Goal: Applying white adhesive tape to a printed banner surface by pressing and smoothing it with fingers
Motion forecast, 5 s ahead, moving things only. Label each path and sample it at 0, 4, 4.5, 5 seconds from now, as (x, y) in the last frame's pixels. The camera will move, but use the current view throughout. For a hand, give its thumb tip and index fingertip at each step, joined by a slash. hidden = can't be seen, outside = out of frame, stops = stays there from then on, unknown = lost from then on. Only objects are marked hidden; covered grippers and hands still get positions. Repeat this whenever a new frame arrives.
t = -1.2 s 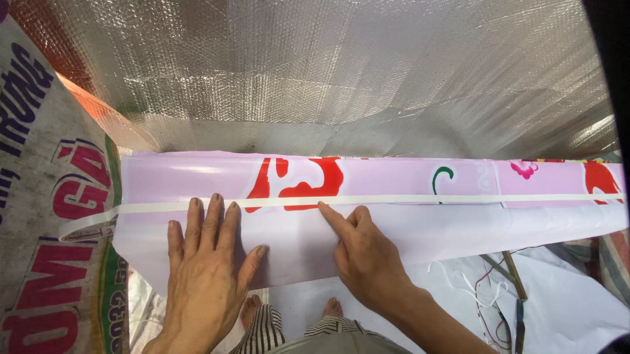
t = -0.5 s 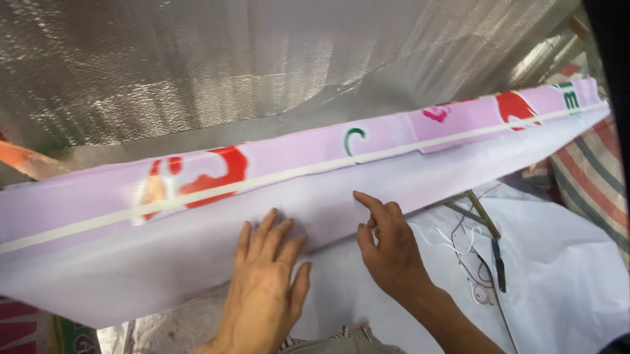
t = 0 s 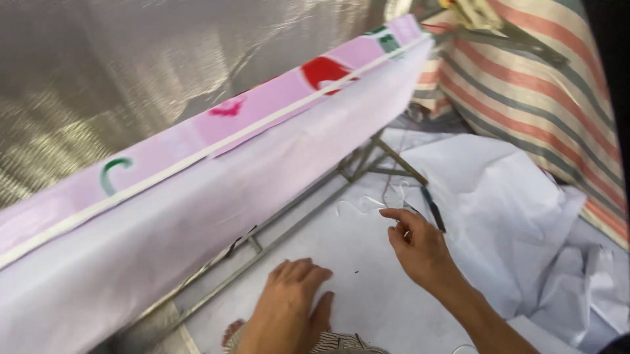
white adhesive tape strip: (202, 154) (254, 176) (251, 175) (239, 178)
right hand: (396, 232)/(382, 217) (277, 106)/(257, 109) (275, 105)/(254, 108) (285, 105)/(265, 110)

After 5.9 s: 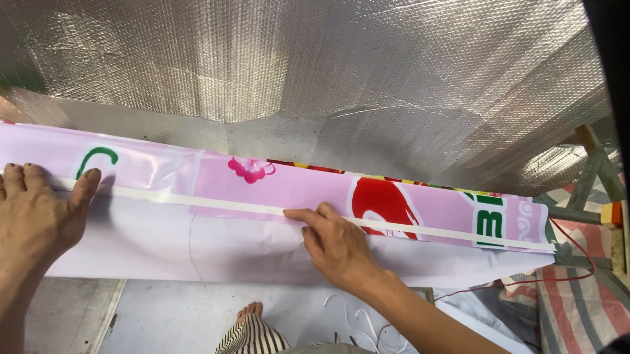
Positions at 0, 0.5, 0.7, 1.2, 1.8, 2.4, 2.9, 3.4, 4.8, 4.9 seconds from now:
white adhesive tape strip: (246, 207) (247, 208) (246, 207) (251, 209) (268, 215) (319, 221) (336, 225) (332, 224) (328, 224) (326, 223)
left hand: (93, 176)/(24, 166) (130, 179)/(46, 172) (166, 191)/(93, 171) (283, 241)/(234, 204) (367, 278)/(354, 236) (414, 300)/(403, 252) (432, 287)/(428, 236) (423, 288)/(427, 238) (416, 289)/(430, 239) (416, 290)/(433, 241)
right hand: (309, 232)/(289, 214) (309, 232)/(290, 214) (310, 233)/(289, 214) (314, 232)/(298, 201) (376, 256)/(355, 238) (463, 279)/(446, 263) (472, 293)/(473, 241) (492, 291)/(490, 244) (547, 298)/(552, 250) (551, 297)/(557, 253)

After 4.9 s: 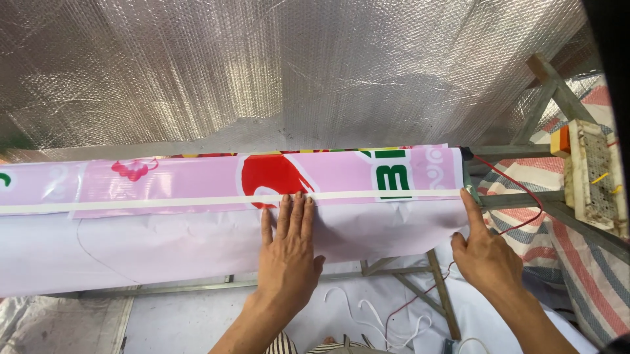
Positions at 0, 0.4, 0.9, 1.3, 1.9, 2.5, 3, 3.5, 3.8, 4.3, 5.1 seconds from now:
white adhesive tape strip: (197, 202) (195, 202) (194, 202) (196, 202) (195, 202) (196, 202) (194, 202) (196, 201) (196, 202) (187, 201) (159, 201)
left hand: (321, 255)/(310, 200) (319, 255)/(309, 200) (318, 257)/(309, 199) (319, 256)/(308, 200) (318, 257)/(308, 200) (320, 256)/(308, 200) (319, 256)/(308, 199) (317, 254)/(308, 199) (315, 255)/(308, 200) (308, 242)/(303, 198) (227, 255)/(212, 201)
right hand: (461, 238)/(467, 191) (448, 230)/(453, 188) (396, 243)/(395, 195) (449, 235)/(453, 188) (455, 234)/(466, 190) (414, 237)/(425, 189) (357, 240)/(358, 192) (390, 238)/(397, 189) (330, 239)/(333, 189) (316, 243)/(312, 190) (302, 244)/(305, 189)

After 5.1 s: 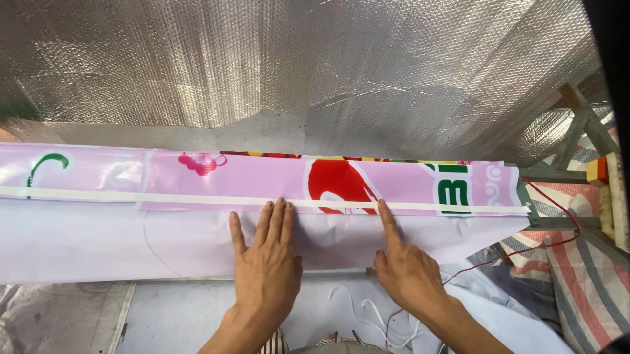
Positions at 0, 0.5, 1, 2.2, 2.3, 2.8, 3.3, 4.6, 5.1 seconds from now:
left hand: (295, 259)/(289, 204) (297, 250)/(291, 195) (284, 241)/(291, 194) (294, 252)/(297, 195) (296, 254)/(296, 196) (297, 256)/(297, 198) (298, 253)/(311, 199) (302, 253)/(308, 201) (306, 257)/(304, 201)
right hand: (383, 255)/(383, 200) (303, 252)/(299, 197) (340, 247)/(324, 195) (335, 246)/(315, 198) (345, 245)/(329, 195) (444, 252)/(448, 201) (342, 251)/(329, 199) (446, 238)/(472, 193) (340, 260)/(330, 204)

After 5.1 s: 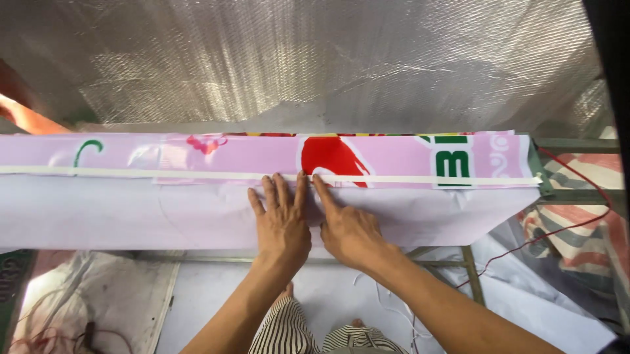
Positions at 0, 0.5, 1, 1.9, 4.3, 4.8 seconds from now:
white adhesive tape strip: (226, 176) (206, 175) (176, 176) (162, 176) (149, 176) (150, 177)
left hand: (301, 229)/(299, 176) (275, 227)/(279, 178) (182, 219)/(191, 175) (145, 220)/(144, 171) unknown
right hand: (325, 229)/(317, 177) (312, 229)/(310, 177) (273, 230)/(290, 176) (173, 230)/(175, 177) stops

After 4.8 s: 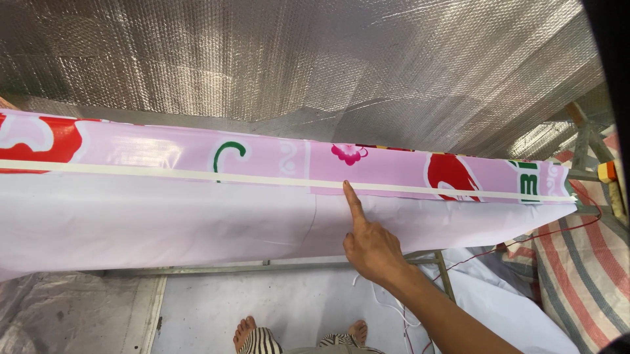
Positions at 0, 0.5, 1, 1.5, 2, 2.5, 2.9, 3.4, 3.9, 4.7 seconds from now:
white adhesive tape strip: (315, 183) (320, 183) (340, 182) (365, 182) (369, 184) (373, 185) (378, 185) (370, 187) (365, 187) (350, 183)
right hand: (354, 241)/(349, 185) (353, 239)/(351, 183) (373, 225)/(365, 180) (466, 230)/(466, 187) (485, 227)/(487, 188) (531, 227)/(536, 191) (561, 227)/(566, 192) (572, 222)/(576, 193) (545, 220)/(544, 191) (474, 223)/(468, 192)

